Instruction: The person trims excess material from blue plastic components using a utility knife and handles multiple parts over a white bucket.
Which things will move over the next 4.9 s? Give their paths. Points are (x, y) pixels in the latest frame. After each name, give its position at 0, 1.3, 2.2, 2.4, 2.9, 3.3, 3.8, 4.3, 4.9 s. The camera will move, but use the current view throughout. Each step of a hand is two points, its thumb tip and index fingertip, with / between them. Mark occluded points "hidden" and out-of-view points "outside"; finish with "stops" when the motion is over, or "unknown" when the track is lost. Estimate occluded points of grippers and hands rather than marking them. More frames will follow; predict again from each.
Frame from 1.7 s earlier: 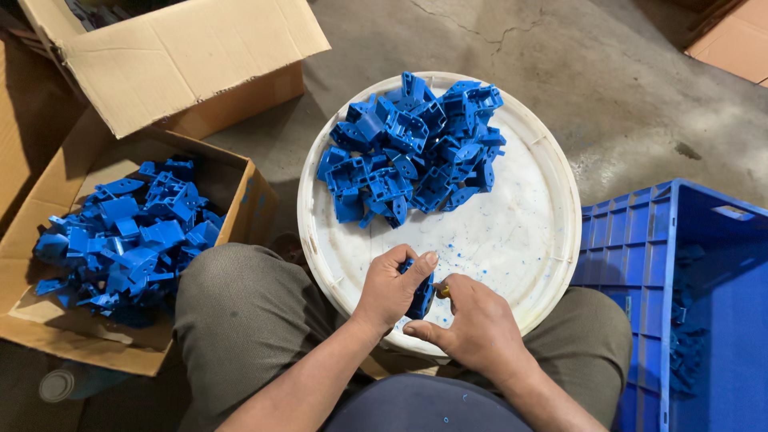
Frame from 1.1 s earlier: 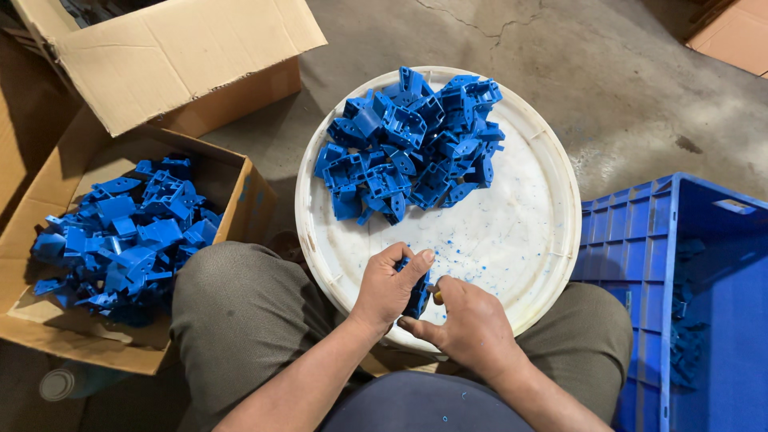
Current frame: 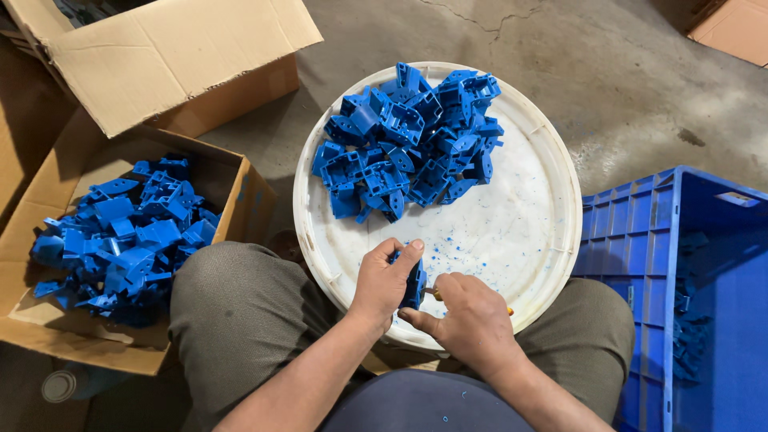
left hand: (417, 244)/(412, 267) (393, 236)/(404, 253) (392, 233)/(397, 255) (404, 239)/(407, 256) (408, 236)/(408, 257) (400, 232)/(401, 253) (401, 235)/(403, 256) (409, 238)/(406, 258) (410, 240)/(408, 254)
right hand: (405, 316)/(443, 300) (415, 289)/(445, 302) (435, 291)/(433, 298) (447, 261)/(447, 264) (428, 263)/(434, 265) (421, 306)/(426, 307) (406, 302)/(427, 281) (405, 306)/(426, 296) (415, 309)/(432, 298)

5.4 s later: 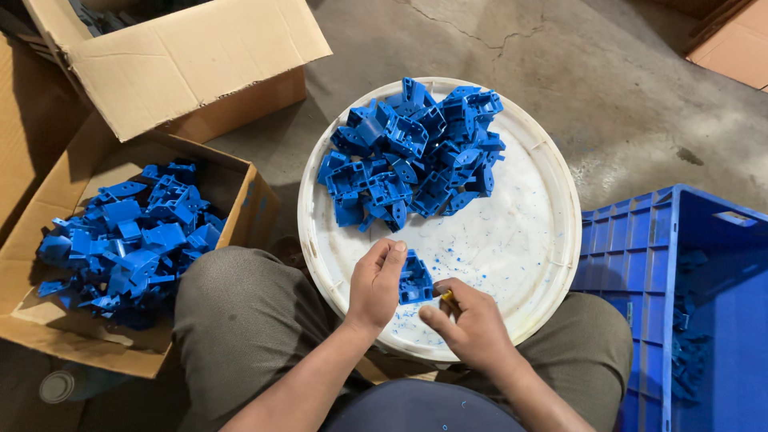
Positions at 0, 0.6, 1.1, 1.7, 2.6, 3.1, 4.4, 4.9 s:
blue plastic component: (414, 280) (413, 290) (413, 279) (425, 296) (417, 303) (417, 302) (416, 290) (419, 294)
left hand: (401, 243)/(406, 262) (406, 254)/(403, 273) (400, 251)/(405, 249) (426, 264)/(426, 271) (422, 270)/(418, 275) (423, 269)/(418, 273) (415, 261)/(414, 262) (409, 257)/(421, 274)
right hand: (425, 310)/(436, 295) (407, 318)/(440, 315) (422, 305)/(435, 309) (430, 300)/(440, 302) (406, 332)/(440, 311) (405, 329)/(438, 309) (415, 311)/(441, 317) (423, 302)/(447, 292)

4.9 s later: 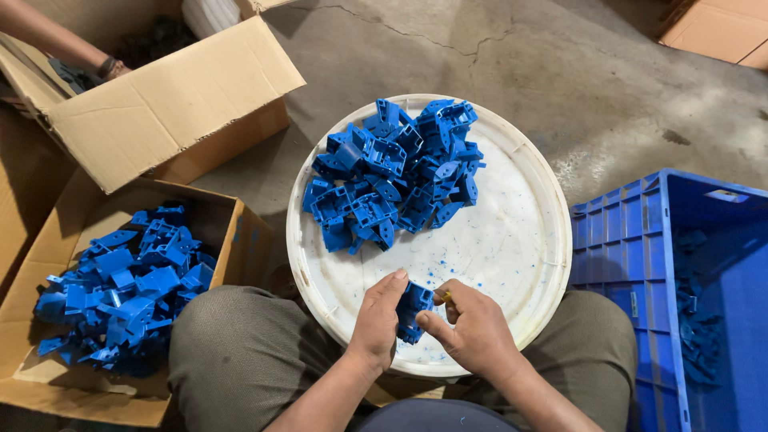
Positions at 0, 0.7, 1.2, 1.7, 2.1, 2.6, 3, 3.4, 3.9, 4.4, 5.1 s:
yellow utility knife: (445, 298) (441, 302) (442, 306) (441, 307) (441, 309) (439, 309) (438, 315) (440, 307) (446, 298) (428, 297) (462, 281)
left hand: (398, 275)/(412, 290) (404, 276)/(414, 294) (409, 276)/(415, 297) (409, 276)/(416, 298) (411, 280)/(417, 303) (407, 279)/(411, 303) (408, 279)/(404, 309) (402, 281)/(415, 303) (394, 275)/(408, 294) (394, 275)/(409, 293) (404, 278)/(420, 303)
right hand: (417, 318)/(441, 304) (413, 321)/(443, 311) (413, 324)/(444, 315) (412, 326)/(445, 317) (411, 327)/(448, 321) (408, 329)/(444, 320) (414, 326)/(445, 330) (409, 331)/(440, 315) (436, 300)/(432, 297) (431, 310)/(421, 287) (456, 287)/(456, 270)

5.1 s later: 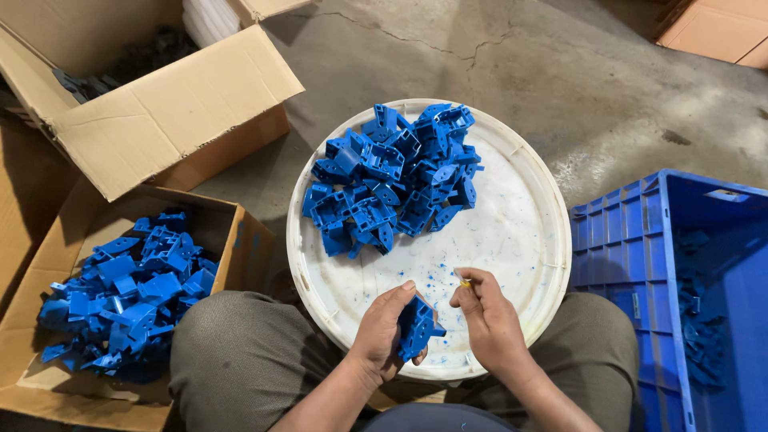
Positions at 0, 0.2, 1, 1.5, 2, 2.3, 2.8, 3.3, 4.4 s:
blue plastic component: (416, 328) (416, 328) (417, 324) (416, 316) (418, 315) (419, 312) (409, 294) (412, 298) (410, 314)
yellow utility knife: (464, 283) (459, 292) (450, 303) (445, 309) (437, 316) (436, 324) (441, 313) (438, 316) (435, 324)
left hand: (406, 281)/(423, 306) (406, 282)/(421, 305) (410, 284)/(414, 306) (403, 281)/(401, 310) (407, 283)/(403, 310) (407, 281)/(404, 310) (410, 294)/(408, 294) (415, 305)/(412, 303) (421, 288)/(417, 303)
right hand: (459, 290)/(458, 272) (456, 303)/(450, 287) (466, 298)/(447, 294) (419, 330)/(435, 303) (413, 331)/(441, 320) (414, 329)/(441, 334) (415, 327)/(437, 321) (415, 323)/(444, 332) (408, 349)/(435, 324)

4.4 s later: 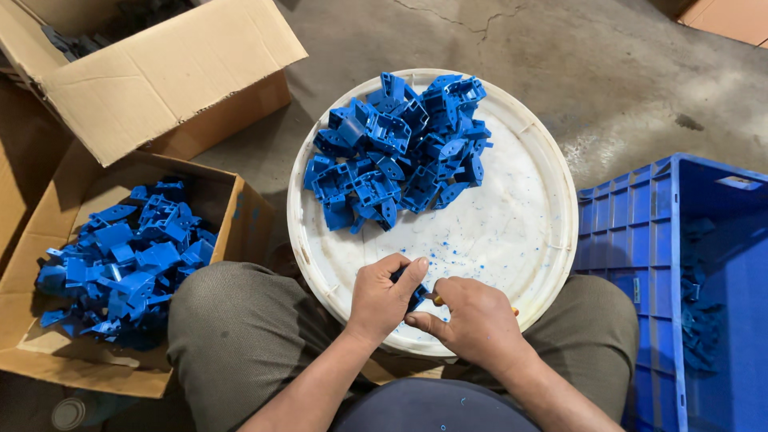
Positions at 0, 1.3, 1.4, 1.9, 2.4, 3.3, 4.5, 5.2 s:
left hand: (425, 263)/(420, 278) (420, 259)/(414, 280) (421, 259)/(414, 280) (421, 261)/(414, 281) (423, 259)/(414, 281) (419, 253)/(412, 276) (408, 247)/(404, 272) (387, 249)/(391, 263)
right hand: (409, 323)/(438, 300) (406, 333)/(434, 292) (405, 333)/(436, 293) (404, 333)/(437, 294) (402, 330)/(436, 295) (402, 321)/(436, 303) (402, 320)/(439, 313) (410, 305)/(436, 299)

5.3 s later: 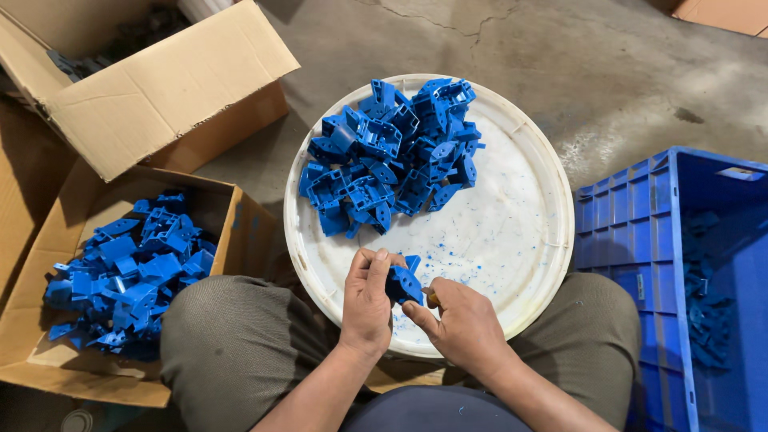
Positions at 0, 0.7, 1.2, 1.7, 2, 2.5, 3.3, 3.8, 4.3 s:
yellow utility knife: (431, 298) (432, 307) (421, 264) (423, 272) (424, 276) (426, 284) stops
left hand: (381, 255)/(387, 267) (375, 251)/(389, 263) (387, 248)/(393, 272) (394, 251)/(394, 274) (382, 245)/(386, 270) (389, 244)/(387, 263) (393, 247)/(391, 267) (393, 247)/(390, 268) (403, 251)/(395, 268)
right hand: (406, 307)/(432, 302) (414, 309)/(435, 318) (424, 264)/(434, 268) (416, 276)/(427, 278) (420, 303)/(426, 302) (399, 310)/(418, 282) (399, 309)/(422, 284) (400, 309)/(422, 285) (403, 311)/(422, 291)

